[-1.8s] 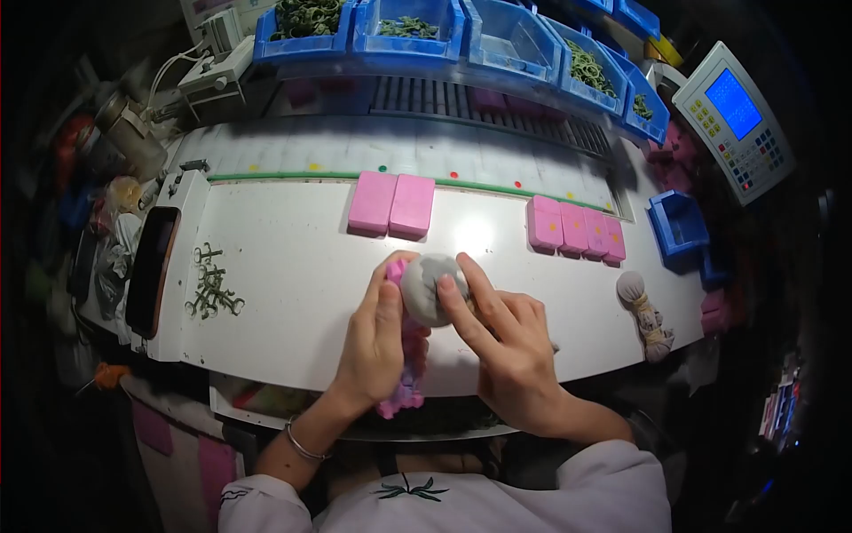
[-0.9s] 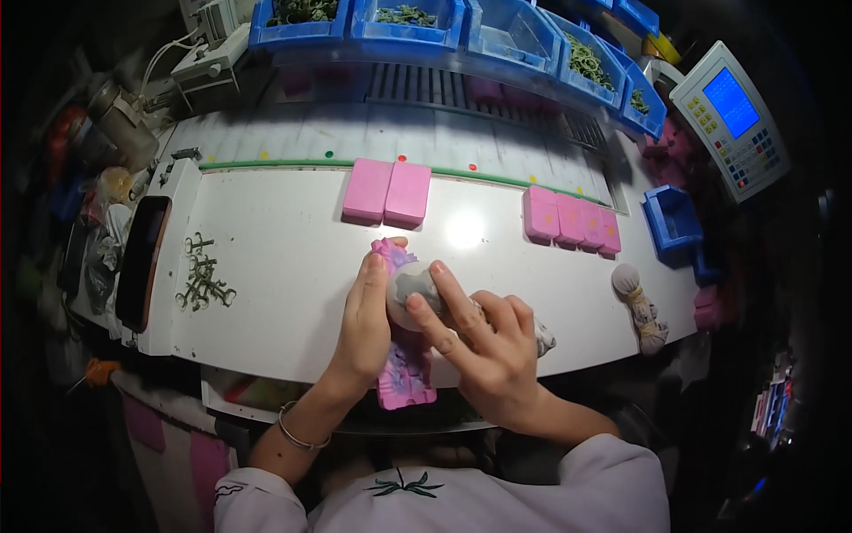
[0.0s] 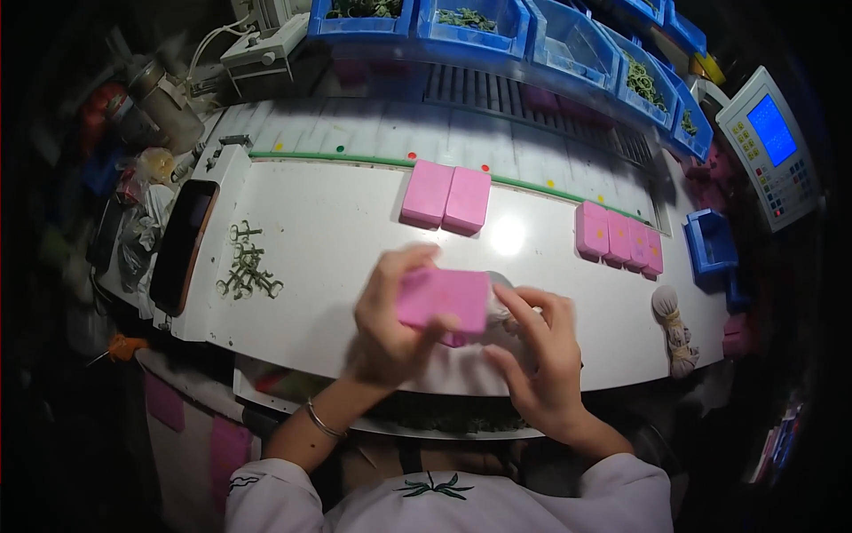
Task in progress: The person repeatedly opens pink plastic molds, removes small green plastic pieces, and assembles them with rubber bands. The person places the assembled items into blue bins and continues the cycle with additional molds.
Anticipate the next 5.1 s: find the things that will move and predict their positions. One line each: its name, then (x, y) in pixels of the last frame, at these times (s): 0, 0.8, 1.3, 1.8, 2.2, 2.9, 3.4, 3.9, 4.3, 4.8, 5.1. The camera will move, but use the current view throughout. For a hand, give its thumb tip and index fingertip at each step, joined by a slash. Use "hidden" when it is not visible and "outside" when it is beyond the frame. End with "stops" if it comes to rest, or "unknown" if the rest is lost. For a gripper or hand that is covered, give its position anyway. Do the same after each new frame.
pink rubber mold: (443, 301) (450, 330) (436, 319) (432, 313) (465, 318) (464, 292) (257, 92) (263, 96) (263, 96) hidden hidden
pink rubber mold: (467, 200) (467, 200) (467, 200) (467, 200) (467, 200) (467, 200) (467, 200) (467, 200) (489, 239) (412, 326) (413, 326)
large tied cloth powder pouch: (503, 304) (560, 351) (500, 309) (496, 277) (534, 309) (534, 309) (534, 309) (516, 299) (552, 282) (567, 293) (567, 293)
left hand: (463, 312)/(426, 245) (417, 306)/(455, 251) (413, 292)/(452, 276) (413, 266)/(451, 267) (427, 280)/(468, 266) (448, 320)/(440, 272) (268, 108)/(257, 96) (442, 148)/(412, 119) (486, 266)/(511, 199) (405, 368)/(398, 290) (430, 358)/(396, 285)
right hand: (495, 355)/(493, 297) (480, 264)/(452, 287) (522, 352)/(510, 283) (516, 339)/(488, 265) (489, 352)/(507, 274) (466, 316)/(483, 271) (453, 318)/(455, 267) (519, 334)/(517, 280) (545, 309)/(543, 272) (407, 339)/(423, 351) (424, 330)/(422, 339)

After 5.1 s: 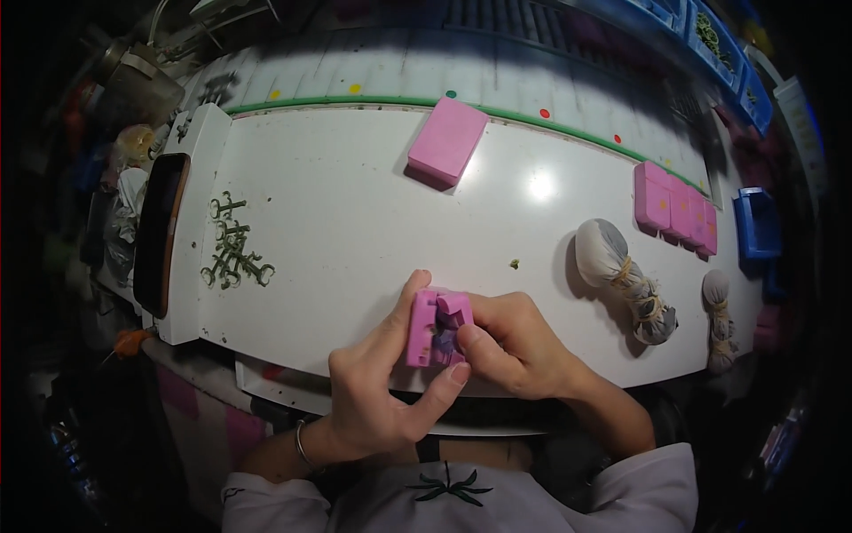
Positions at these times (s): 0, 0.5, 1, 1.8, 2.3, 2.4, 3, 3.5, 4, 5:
pink rubber mold: (439, 328) (435, 328) (422, 325) (435, 345) (484, 396) (489, 399) (494, 389) (454, 375) (450, 370) (451, 366)
green branched plastic piece: hidden hidden (409, 322) (432, 312) (492, 359) (499, 365) (500, 385) (456, 363) (460, 365) (469, 365)
left hand: (459, 365)/(416, 271) (433, 329)/(415, 272) (410, 323)/(413, 282) (306, 291)/(449, 278) (416, 383)/(491, 267) (431, 449)/(485, 264) (457, 442)/(505, 298) (395, 339)/(473, 307) (406, 315)/(473, 317) (427, 317)/(474, 326)
right hand: (453, 331)/(450, 337) (466, 336)/(440, 332) (464, 334)/(432, 325) (458, 408)/(443, 440) (524, 324)/(509, 323) (524, 319)/(510, 325) (520, 297)/(468, 328) (516, 305)/(499, 291) (497, 364)/(498, 345) (499, 366)/(508, 346)

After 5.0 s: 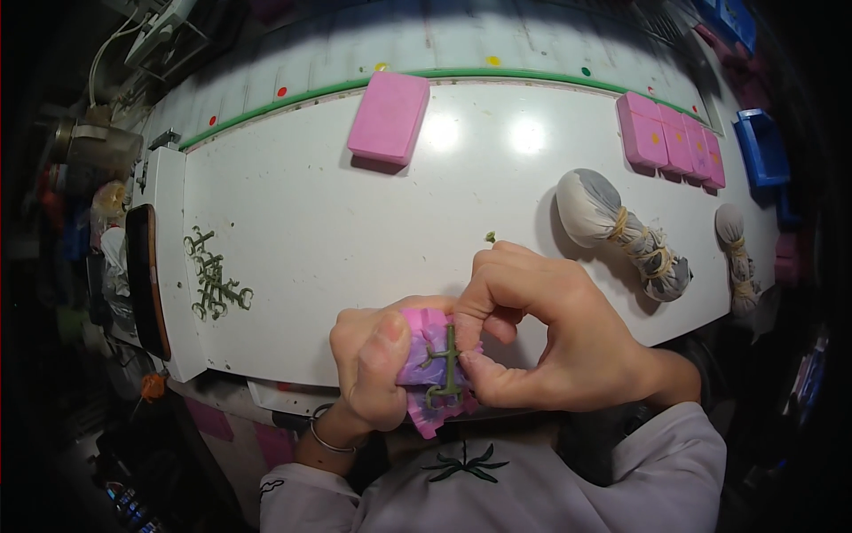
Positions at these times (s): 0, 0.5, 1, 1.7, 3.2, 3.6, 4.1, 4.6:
pink rubber mold: (429, 366) (432, 367) (432, 369) (426, 371) (442, 363) (445, 365) (424, 359) (433, 337)
large tied cloth powder pouch: (622, 229) (622, 229) (622, 229) (622, 229) (622, 229) (622, 229) (622, 229) (571, 242)
green branched plastic piece: (449, 362) (448, 363) (456, 375) (470, 392) (482, 261) stops
left hand: (391, 321)/(456, 314) (393, 323)/(458, 311) (404, 328)/(463, 316) (388, 321)/(451, 320) (406, 324)/(446, 305) (439, 333)/(463, 317) (386, 322)/(433, 301) (380, 290)/(445, 264)
right hand: (480, 361)/(487, 338) (484, 361)/(478, 337) (454, 342)/(474, 332) (465, 359)/(486, 364) (488, 336)/(487, 307) (487, 361)/(486, 340) (517, 278)/(516, 258) (615, 305)/(581, 210)

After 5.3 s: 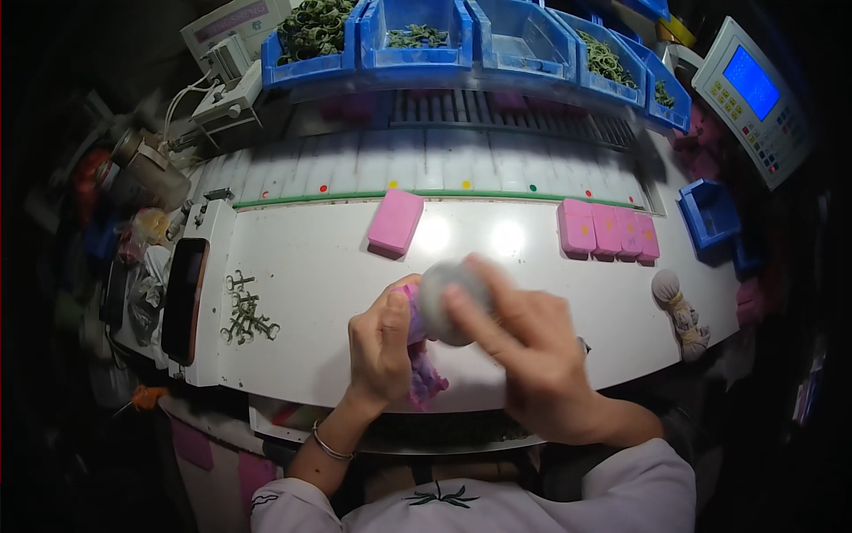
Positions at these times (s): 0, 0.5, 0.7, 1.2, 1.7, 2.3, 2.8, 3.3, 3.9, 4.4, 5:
pink rubber mold: (422, 344) (423, 355) (424, 350) (388, 315) (369, 306) (437, 357) (471, 342) (511, 349) (521, 339) (245, 201) (251, 175)
large tied cloth powder pouch: (463, 308) (460, 311) (457, 307) (496, 295) (451, 351) (553, 307) stops
left hand: (390, 292)/(425, 288) (386, 260)/(438, 267) (391, 269)/(444, 280) (358, 275)/(380, 238) (321, 261)/(390, 255) (385, 338)/(454, 327) (492, 375)/(480, 289) (451, 322)/(478, 302) (425, 318)/(457, 305) (248, 212)/(260, 204) (266, 157)/(255, 147)
right hand: (495, 350)/(454, 288) (468, 348)/(429, 306) (476, 346)/(441, 304) (496, 350)/(466, 290) (477, 389)/(431, 343) (474, 376)/(480, 343) (483, 360)/(483, 325) (484, 356)/(478, 325) (498, 332)/(492, 303) (494, 355)/(485, 335) (488, 350)/(473, 320)

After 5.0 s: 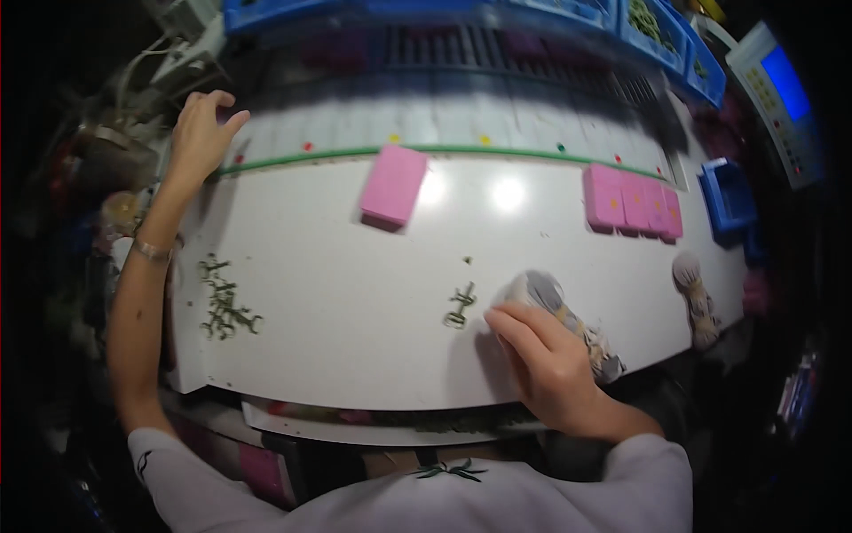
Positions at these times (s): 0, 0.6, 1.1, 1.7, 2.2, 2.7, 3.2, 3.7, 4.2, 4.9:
pink rubber mold: (211, 139) (218, 105) hidden hidden hidden hidden hidden hidden hidden hidden
pink rubber mold: (394, 187) (394, 187) (394, 187) (394, 187) (394, 187) (394, 187) (394, 187) (390, 174) (479, 364) (453, 371)
green branched plastic piece: (461, 306) (462, 302) (452, 308) (459, 350) (454, 350) (515, 349) hidden hidden hidden hidden
left hand: (238, 111)/(225, 100) (450, 324)/(438, 307) (439, 326)/(434, 320) (437, 362)/(447, 356) (445, 370)/(443, 355) (457, 368)/(474, 354) (416, 345)/(425, 331) (407, 196)/(378, 161) (452, 388)/(465, 322) (445, 363)/(437, 314)
right hand: (509, 345)/(497, 313) (491, 282)/(484, 251) (482, 306)/(489, 297) (487, 307)/(489, 299) (483, 329)/(485, 319) (503, 335)/(492, 331) (722, 199)/(719, 200) (734, 177)/(733, 182) (460, 394)/(491, 372) (472, 382)/(451, 369)

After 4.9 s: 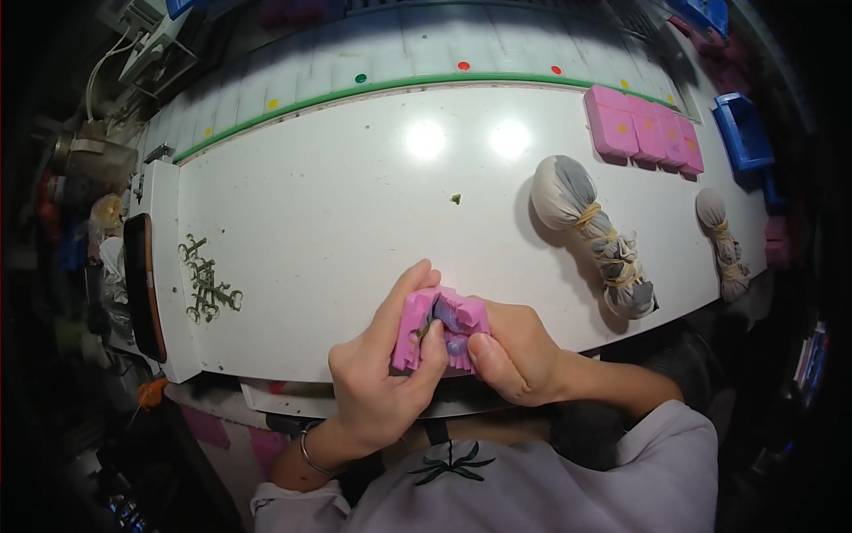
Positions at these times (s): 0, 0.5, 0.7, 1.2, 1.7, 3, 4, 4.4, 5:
pink rubber mold: (441, 330) (435, 322) (407, 349) (424, 357) (434, 371) (440, 372) (418, 410) (425, 394) (423, 391)
green branched plastic piece: (426, 324) (398, 313) (376, 329) (418, 319) (436, 341) (444, 363) (475, 330) (439, 346) (445, 335)
left hand: (435, 322)/(417, 264) (419, 311)/(383, 259) (341, 364)/(417, 279) (360, 302)/(449, 257) (386, 345)/(416, 219) (405, 318)/(467, 291) (428, 377)/(439, 293) (447, 349)/(432, 322) (451, 344)/(433, 324)
right hand: (465, 342)/(441, 329) (490, 337)/(454, 320) (460, 389)/(428, 415) (472, 281)/(464, 279) (481, 290)/(467, 301) (468, 348)/(476, 329) (529, 321)/(516, 291) (493, 352)/(482, 320) (491, 334)/(497, 307)

